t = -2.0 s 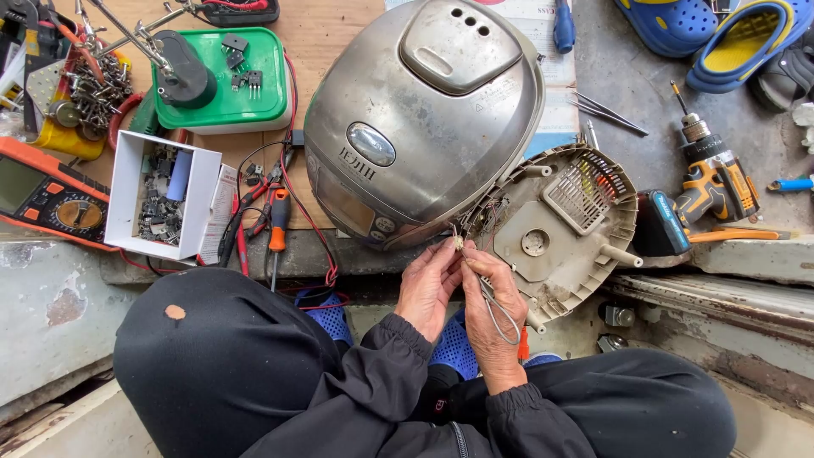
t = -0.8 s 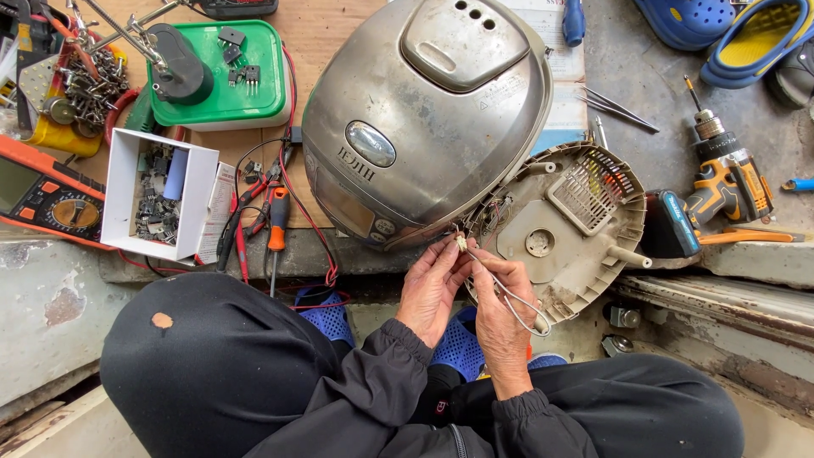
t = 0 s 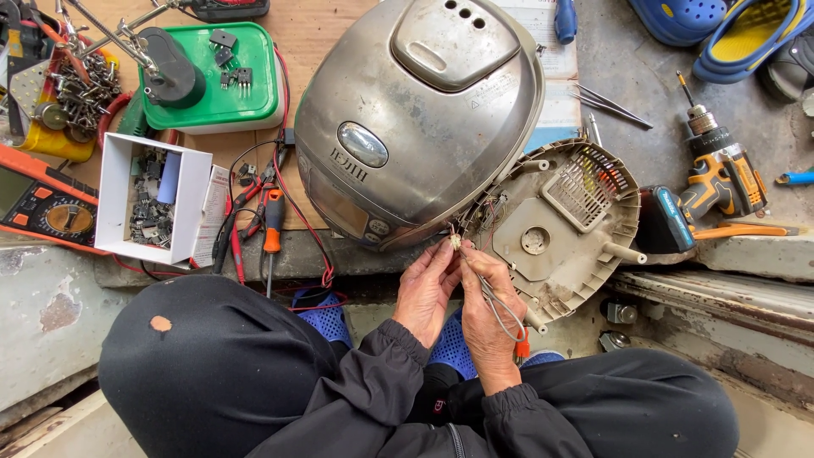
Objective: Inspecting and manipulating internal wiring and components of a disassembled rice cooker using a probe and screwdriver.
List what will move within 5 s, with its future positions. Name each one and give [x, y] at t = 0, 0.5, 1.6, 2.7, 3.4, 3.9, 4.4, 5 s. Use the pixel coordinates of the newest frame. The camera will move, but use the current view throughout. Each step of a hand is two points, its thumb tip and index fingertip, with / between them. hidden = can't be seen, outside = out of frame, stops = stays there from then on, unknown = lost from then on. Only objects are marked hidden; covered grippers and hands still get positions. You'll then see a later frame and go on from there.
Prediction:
gray looped wire probe: [495, 305] [485, 308] [501, 301] [484, 247] [497, 242] stops
small white wire connector: [455, 240] [456, 241] [458, 242] [463, 247] [465, 246] [470, 249] [470, 247] [470, 242]
left hand: [448, 246]/[454, 240] [448, 246]/[455, 243] [452, 239]/[455, 238] [457, 247]/[462, 245] [459, 244]/[461, 244] [465, 246]/[467, 247] [466, 239]/[472, 239] [460, 243]/[470, 238]
right hand: [460, 260]/[464, 265] [458, 260]/[458, 266] [462, 262]/[466, 263] [468, 260]/[467, 259] [470, 258]/[467, 259] [475, 258]/[474, 261] [479, 255]/[475, 256] [476, 250]/[474, 244]

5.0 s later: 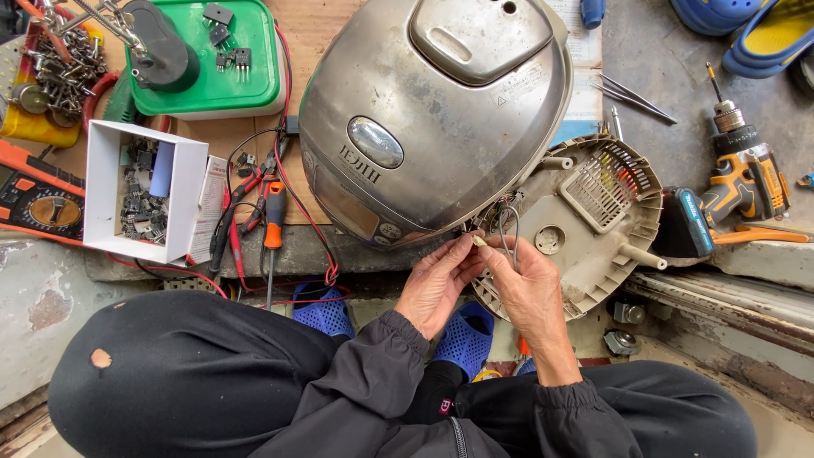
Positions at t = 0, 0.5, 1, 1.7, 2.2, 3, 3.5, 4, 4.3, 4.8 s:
gray looped wire probe: [510, 237] [509, 235] [502, 244] [497, 246] [510, 241] [693, 385] [657, 422] [629, 368] [621, 324] [573, 298]
small white wire connector: [478, 242] [478, 240] [478, 242] [474, 238] [480, 240] [484, 269] [484, 269] [484, 269] [484, 269] [502, 258]
left hand: [467, 241]/[477, 235] [469, 240]/[479, 233] [469, 245]/[479, 237] [465, 242]/[474, 231] [474, 242]/[480, 234] [621, 389]/[626, 353] [599, 395]/[595, 374] [526, 338]/[546, 334] [454, 252]/[443, 240] [480, 240]/[474, 231]
right hand: [485, 252]/[483, 244] [484, 252]/[484, 246] [480, 256]/[484, 250] [477, 251]/[481, 252] [480, 256]/[489, 243] [698, 361]/[672, 334] [644, 396]/[626, 366] [618, 364]/[603, 345] [602, 308]/[601, 302] [544, 274]/[550, 277]

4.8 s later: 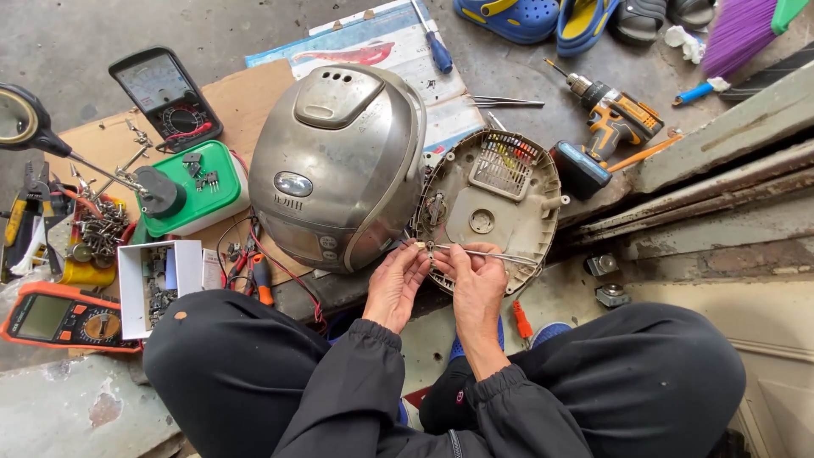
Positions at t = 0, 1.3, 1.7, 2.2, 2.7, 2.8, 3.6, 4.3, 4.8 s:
gray looped wire probe: [490, 256] [472, 252] [470, 251] [470, 252] [456, 263] [462, 262] [462, 251] [450, 256] [457, 255]
small white wire connector: [420, 246] [407, 244] [406, 245] [405, 246] [403, 247] [404, 247] [402, 252] stops
left hand: [415, 246]/[412, 242] [416, 254]/[413, 244] [415, 255]/[413, 246] [415, 256]/[412, 246] [418, 256]/[413, 244] [421, 257]/[413, 244] [426, 263]/[419, 252] [425, 264]/[419, 252] [418, 268]/[418, 252]
right hand: [457, 245]/[467, 247] [427, 248]/[437, 248] [425, 248]/[436, 247] [426, 249]/[435, 247] [420, 253]/[424, 255] stops

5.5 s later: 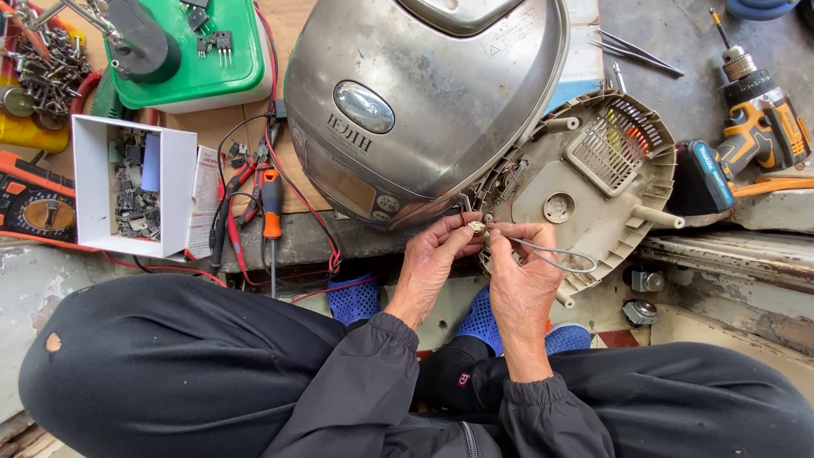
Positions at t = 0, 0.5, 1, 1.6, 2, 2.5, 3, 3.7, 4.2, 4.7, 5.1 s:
gray looped wire probe: [547, 253] [542, 257] [527, 268] [545, 266] [546, 263] stops
left hand: [472, 230]/[478, 215] [474, 233]/[477, 213] [476, 233]/[478, 215] [476, 232]/[478, 212] [478, 233]/[478, 215] [478, 235]/[477, 216] [476, 231]/[476, 210] [469, 223]/[476, 208] [467, 223]/[476, 210] [464, 218]/[475, 208] [463, 217]/[474, 207]

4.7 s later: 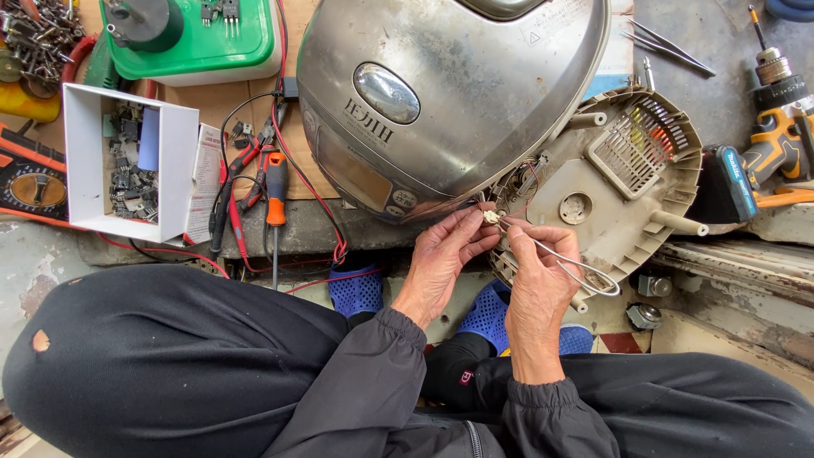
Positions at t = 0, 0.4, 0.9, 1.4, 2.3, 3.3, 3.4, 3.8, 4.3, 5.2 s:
gray looped wire probe: [568, 263] [568, 263] [567, 265] [568, 264] [572, 253] [553, 242] [554, 237] [554, 248] [549, 242] [535, 255]
left hand: [479, 215]/[489, 204] [478, 214]/[489, 203] [483, 219]/[489, 202] [491, 222]/[490, 202] [492, 228]/[487, 208] [477, 217]/[484, 197] [484, 226]/[485, 196] stops
right hand: [511, 228]/[526, 231] [513, 227]/[528, 231] [510, 226]/[526, 230] [511, 226]/[526, 229] [511, 229]/[528, 231] [497, 225]/[507, 227] [496, 225]/[506, 228] [495, 231]/[506, 231] [493, 230]/[505, 231] [493, 229]/[495, 232]

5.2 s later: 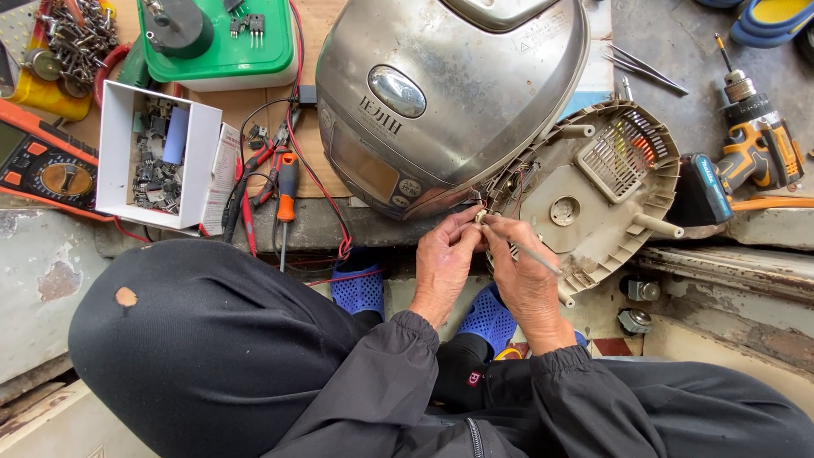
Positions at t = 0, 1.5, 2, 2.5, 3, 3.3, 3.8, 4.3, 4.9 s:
gray looped wire probe: [525, 251] [536, 253] [531, 253] [532, 254] [526, 259] [542, 239] [551, 233] [539, 250] [550, 243]
left hand: [478, 232]/[481, 208] [468, 212]/[475, 217] stops

